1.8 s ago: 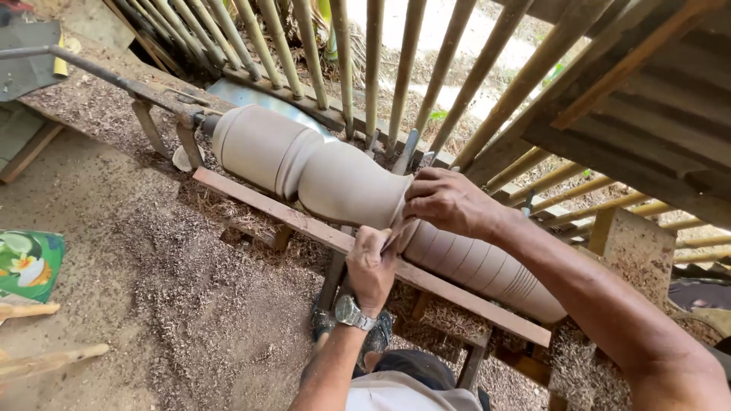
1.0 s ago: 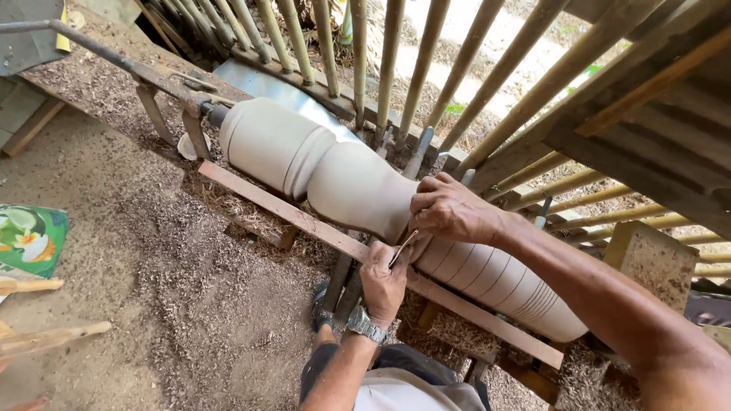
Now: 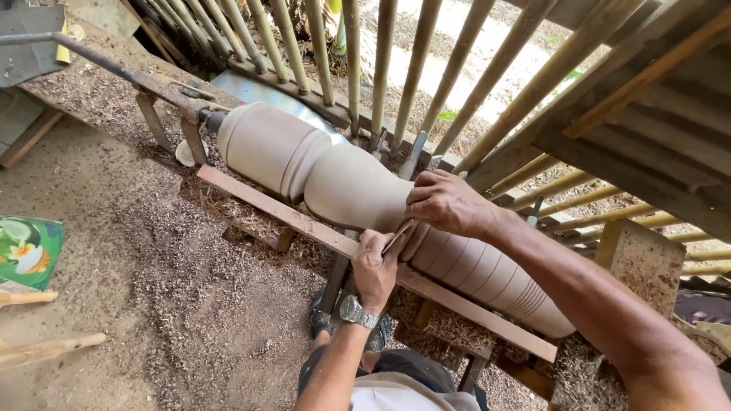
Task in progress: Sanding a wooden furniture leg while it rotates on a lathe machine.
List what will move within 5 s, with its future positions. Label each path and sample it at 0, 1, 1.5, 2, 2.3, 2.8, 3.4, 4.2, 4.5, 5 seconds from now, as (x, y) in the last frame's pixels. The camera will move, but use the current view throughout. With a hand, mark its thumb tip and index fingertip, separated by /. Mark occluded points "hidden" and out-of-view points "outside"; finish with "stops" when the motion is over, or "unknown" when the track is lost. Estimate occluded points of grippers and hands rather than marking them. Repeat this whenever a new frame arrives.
folded piece of sandpaper: (397, 236) (391, 227) (407, 281) (396, 337) (373, 362) (395, 355) (451, 234) (455, 193) (460, 195) (472, 160)
left hand: (397, 239)/(390, 237) (393, 238)/(387, 241) (399, 292)/(414, 291) (386, 338)/(398, 337) (375, 372)/(396, 359) (354, 312)/(401, 340) (458, 237)/(428, 248) (454, 193)/(441, 196) (460, 196)/(445, 199) (475, 168)/(456, 183)
right hand: (409, 220)/(407, 214) (405, 226)/(403, 217) (403, 322)/(417, 277) (379, 370)/(401, 340) (355, 386)/(382, 356) (377, 375)/(395, 371) (444, 282)/(429, 261) (441, 231)/(424, 205) (450, 233)/(432, 217) (464, 213)/(448, 186)

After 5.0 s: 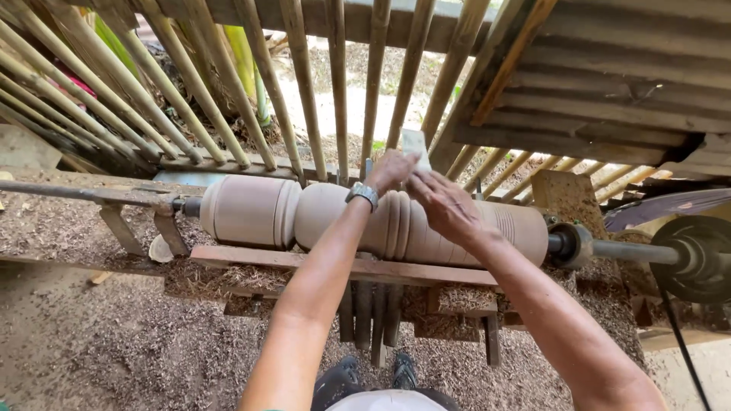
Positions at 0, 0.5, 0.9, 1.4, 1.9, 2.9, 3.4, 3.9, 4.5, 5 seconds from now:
folded piece of sandpaper: (415, 152) (407, 172) (405, 178) (410, 158) (417, 179) (443, 189) (454, 189) (471, 190) (485, 167) (477, 191)
left hand: (419, 160)/(409, 178) (405, 180)/(395, 189) (404, 181)/(395, 191) (411, 162)/(397, 182) (415, 177)/(405, 192) (440, 187)/(426, 193) (451, 190)/(439, 197) (467, 190)/(451, 201) (484, 169)/(476, 174) (475, 181)/(459, 190)
right hand: (427, 191)/(407, 174) (410, 215)/(410, 206) (406, 213)/(401, 204) (415, 190)/(400, 193) (421, 218)/(403, 210) (434, 221)/(430, 205) (447, 230)/(442, 210) (463, 231)/(457, 212) (484, 211)/(473, 198) (471, 228)/(468, 214)

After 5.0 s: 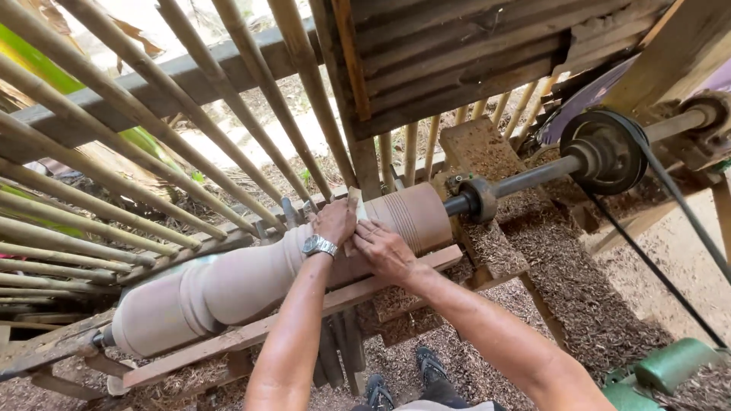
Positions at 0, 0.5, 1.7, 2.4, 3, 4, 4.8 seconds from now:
folded piece of sandpaper: (356, 205) (371, 206) (388, 206) (376, 158) (380, 202) (391, 200) (390, 203)
left hand: (353, 197)/(350, 208) (366, 198)/(362, 210) (382, 196)/(380, 207) (372, 137)/(379, 157) (376, 198)/(373, 207) (386, 182)/(384, 199) (386, 195)/(381, 206)
right hand: (360, 245)/(352, 233) (374, 244)/(363, 229) (389, 242)/(383, 227) (397, 186)/(382, 178) (401, 234)/(383, 225) (412, 220)/(388, 210) (406, 231)/(384, 217)

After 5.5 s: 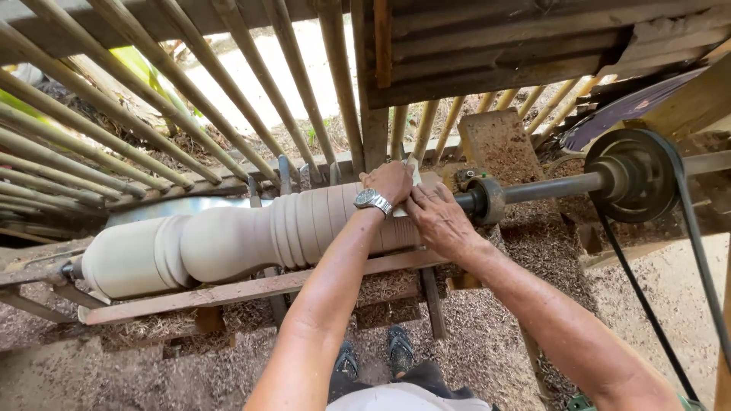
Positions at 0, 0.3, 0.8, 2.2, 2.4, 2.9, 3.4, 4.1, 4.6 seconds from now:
folded piece of sandpaper: (412, 176) (402, 124) (392, 168) (333, 187) (294, 195) (181, 231) (165, 182) (211, 192) (220, 195)
left hand: (411, 165)/(403, 178) (398, 114)/(393, 140) (388, 162)/(381, 176) (329, 177)/(330, 186) (293, 161)/(296, 173) (186, 238)/(221, 197) (182, 185)/(198, 199) (210, 201)/(214, 203) (216, 204)/(220, 201)
right hand: (419, 218)/(401, 192) (405, 192)/(400, 172) (387, 213)/(382, 198) (323, 226)/(320, 214) (298, 211)/(290, 200) (210, 222)/(189, 223) (170, 224)/(158, 219) (215, 235)/(204, 228) (212, 231)/(204, 231)

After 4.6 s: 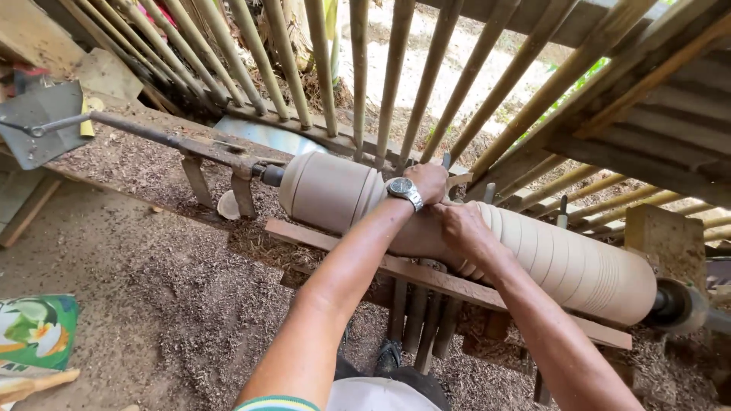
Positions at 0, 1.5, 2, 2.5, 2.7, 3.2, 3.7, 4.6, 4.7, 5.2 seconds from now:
folded piece of sandpaper: (456, 183) (451, 169) (480, 187) (496, 186) (499, 185) (476, 155) (488, 179) (456, 190) (455, 192) (433, 181)
left hand: (435, 185)/(435, 183) (452, 164)/(434, 176) (470, 187)/(460, 191) (491, 188)/(477, 192) (494, 186)/(484, 190) (483, 150)/(474, 165) (479, 180)/(469, 187) (461, 187)/(446, 190) (461, 185)/(444, 189) (442, 176)/(427, 178)
right hand: (445, 216)/(432, 210) (441, 209)/(427, 197) (466, 229)/(461, 212) (477, 227)/(473, 211) (478, 230)/(479, 213) (487, 196)/(477, 186) (482, 220)/(493, 217) (441, 222)/(434, 207) (439, 223)/(434, 206) (422, 214)/(414, 192)

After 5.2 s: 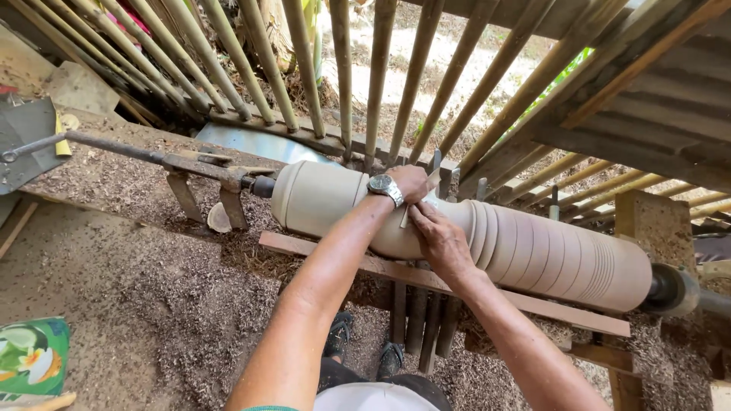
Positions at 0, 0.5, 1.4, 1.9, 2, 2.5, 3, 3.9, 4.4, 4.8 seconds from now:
folded piece of sandpaper: (428, 191) (411, 180) (415, 188) (430, 195) (437, 198) (434, 191) (408, 179) (403, 179) (443, 153) (410, 175)
left hand: (436, 184)/(420, 186) (417, 178)/(404, 182) (422, 180)/(404, 182) (437, 187)/(420, 189) (443, 188)/(425, 189) (443, 182)/(423, 189) (416, 178)/(399, 183) (408, 174)/(391, 178) (447, 141)/(446, 153) (419, 164)/(401, 177)
right hand: (420, 228)/(411, 206) (398, 214)/(390, 202) (400, 216)/(396, 201) (420, 224)/(412, 206) (425, 226)/(418, 207) (417, 228)/(414, 202) (390, 220)/(383, 200) (388, 216)/(382, 203) (436, 209)/(435, 178) (415, 202)/(394, 189)

